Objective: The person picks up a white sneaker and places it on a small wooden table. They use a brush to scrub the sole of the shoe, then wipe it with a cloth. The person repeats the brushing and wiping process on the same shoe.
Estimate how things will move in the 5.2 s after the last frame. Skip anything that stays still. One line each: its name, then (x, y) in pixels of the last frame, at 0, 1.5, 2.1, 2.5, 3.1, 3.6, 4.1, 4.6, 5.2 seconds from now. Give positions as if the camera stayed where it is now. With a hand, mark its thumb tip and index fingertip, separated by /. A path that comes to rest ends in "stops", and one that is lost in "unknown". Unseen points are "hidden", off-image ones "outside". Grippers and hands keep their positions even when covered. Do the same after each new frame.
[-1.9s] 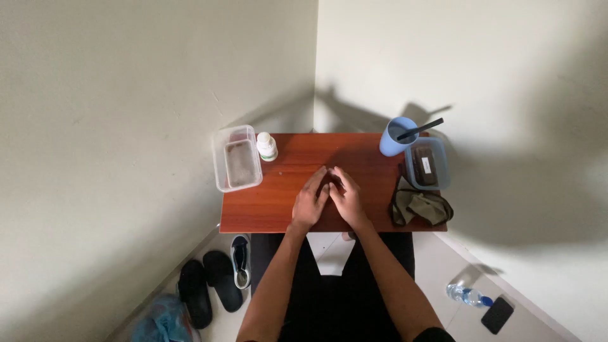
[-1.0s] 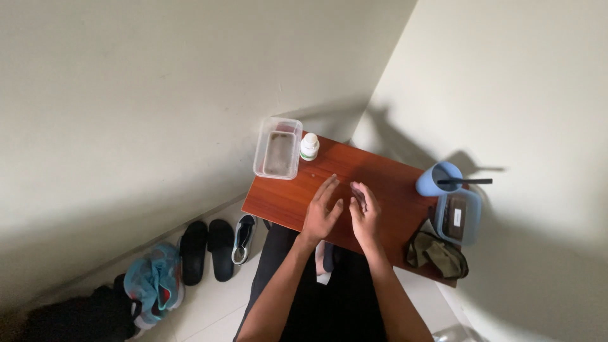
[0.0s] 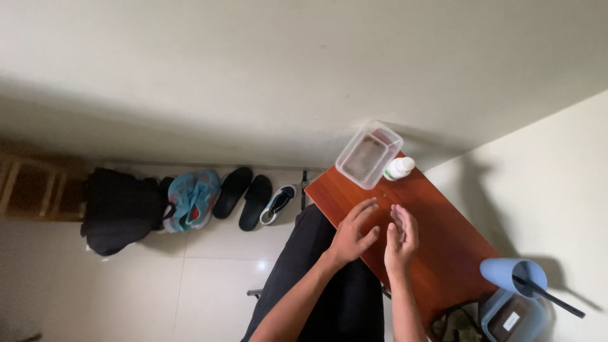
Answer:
white sneaker with blue stripe: (277, 205) (277, 205) (277, 205) (277, 205) (277, 205) (277, 205) (270, 203) (242, 193) (216, 196)
left hand: (378, 229)/(378, 206) (272, 213)/(263, 193) (232, 203)/(234, 191) (245, 226)/(249, 216) (248, 218)/(240, 211) (265, 222)/(261, 214) (262, 224)/(250, 212) (219, 205)/(208, 198) (190, 214)/(172, 200)
right hand: (393, 222)/(401, 207) (288, 215)/(285, 199) (267, 199)/(266, 187) (259, 212)/(253, 214) (266, 208)/(262, 201) (280, 206)/(277, 201) (276, 205)/(273, 204) (253, 190)/(251, 188) (224, 184)/(220, 180)

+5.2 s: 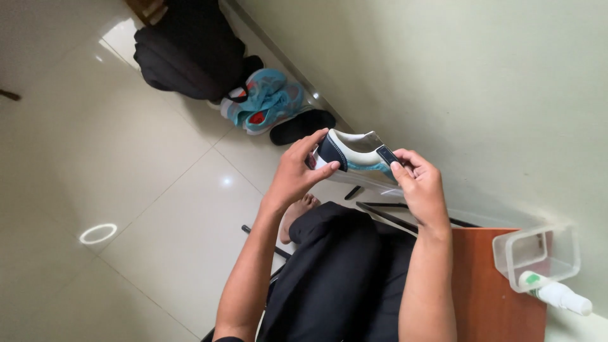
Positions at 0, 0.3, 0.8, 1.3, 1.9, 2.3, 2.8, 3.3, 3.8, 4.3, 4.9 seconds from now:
white sneaker with blue stripe: (359, 161) (382, 184) (427, 225) (553, 305) outside outside outside outside outside outside outside
left hand: (338, 167)/(326, 131) (355, 192)/(343, 145) (386, 242)/(383, 186) (459, 322)/(486, 262) outside outside outside outside outside outside outside
right hand: (392, 165)/(390, 155) (421, 188)/(418, 176) (455, 255)/(453, 247) outside outside outside outside outside outside outside outside

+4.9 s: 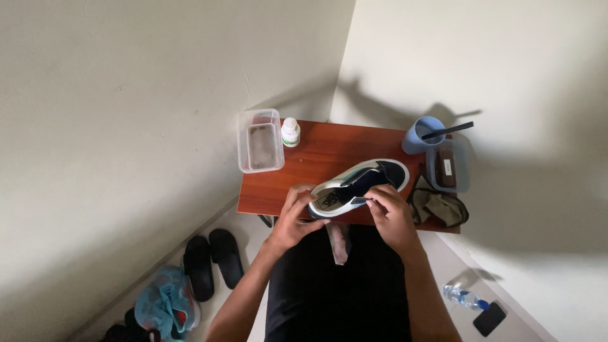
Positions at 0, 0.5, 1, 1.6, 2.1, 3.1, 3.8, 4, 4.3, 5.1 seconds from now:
left hand: (329, 221)/(317, 197) (327, 200)/(321, 172) (326, 193)/(322, 169) (330, 197)/(327, 175) (331, 191)/(326, 182) (333, 193)/(327, 187) (330, 211)/(322, 186) (334, 213)/(326, 182) (339, 202)/(322, 175) (330, 197)/(310, 179)
right hand: (368, 199)/(364, 196) (365, 187)/(362, 180) (362, 177)/(360, 170) (359, 185)/(359, 179) (365, 186)/(368, 176) (376, 197)/(376, 180) (378, 202)/(376, 186) (381, 204)/(384, 187) (378, 209)/(393, 185) (367, 205)/(384, 180)

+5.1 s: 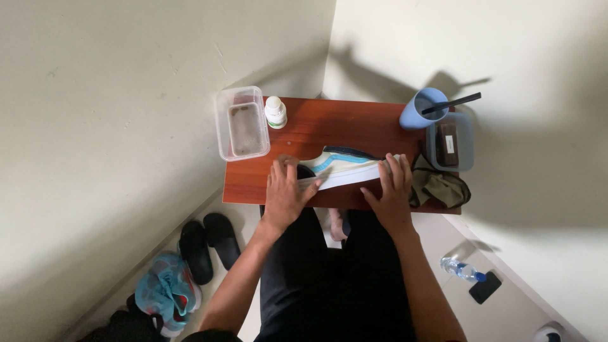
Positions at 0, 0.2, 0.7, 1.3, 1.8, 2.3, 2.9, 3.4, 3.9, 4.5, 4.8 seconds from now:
left hand: (320, 184)/(298, 165) (321, 193)/(305, 171) (312, 175)/(307, 157) (312, 184)/(311, 153) (322, 188)/(309, 168) (338, 186)/(325, 172) (318, 184)/(325, 156) (318, 192)/(323, 159) (334, 194)/(336, 160) (425, 187)/(430, 169) (436, 181)/(442, 169)
right hand: (361, 189)/(379, 162) (360, 184)/(378, 157) (362, 180)/(384, 146) (359, 182)/(382, 146) (362, 185)/(382, 167) (361, 188)/(385, 167) (358, 192)/(385, 151) (363, 190)/(377, 147) (353, 194)/(380, 153) (448, 153)/(456, 151) (436, 149)/(451, 145)

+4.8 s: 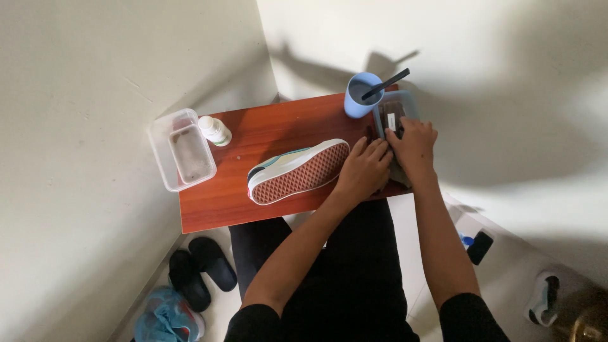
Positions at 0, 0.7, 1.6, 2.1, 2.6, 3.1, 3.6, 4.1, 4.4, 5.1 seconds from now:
brown wooden shoe brush: (392, 121) (395, 119) (409, 121) (406, 129) (347, 166) (329, 179) (326, 185) (321, 187) (319, 192) (268, 197)
left hand: (389, 164)/(392, 151) (386, 168)/(392, 153) (386, 172)/(391, 154) (361, 178)/(361, 157) (275, 212)/(262, 174) (268, 208)/(265, 185) (271, 214)/(276, 204) (274, 218)/(278, 206) (278, 212)/(269, 194) (282, 204)/(262, 180)
right hand: (386, 130)/(400, 123) (391, 122)/(401, 111) (404, 130)/(415, 112) (401, 134)/(412, 116) (347, 173)/(352, 151) (330, 186)/(332, 164) (325, 192)/(330, 167) (323, 195)/(328, 168) (321, 201)/(325, 173) (271, 210)/(278, 183)

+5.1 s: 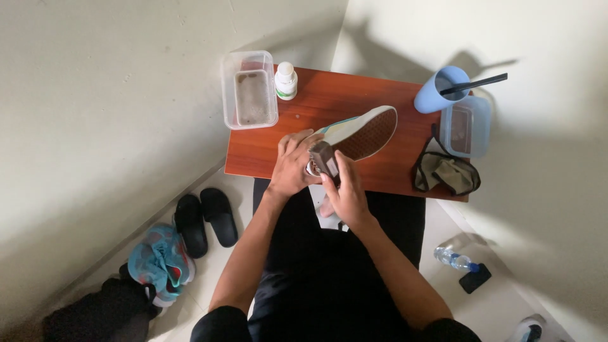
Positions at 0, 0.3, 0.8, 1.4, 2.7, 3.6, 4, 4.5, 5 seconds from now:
brown wooden shoe brush: (324, 161) (328, 174) (324, 173) (322, 177) (322, 167) (333, 172) (339, 161) (337, 160) (339, 166)
left hand: (332, 173)/(323, 142) (332, 172)/(321, 135) (330, 168)/(321, 134) (328, 167)/(321, 133) (327, 174)/(323, 136) (332, 174)/(327, 135) (340, 175)/(334, 137) stops
right hand: (321, 175)/(336, 150) (325, 185)/(337, 162) (321, 185)/(331, 163) (320, 189)/(331, 168) (316, 176)/(331, 154) (326, 181)/(342, 160) (330, 170)/(350, 150) (330, 168)/(350, 148) (332, 174)/(352, 152)

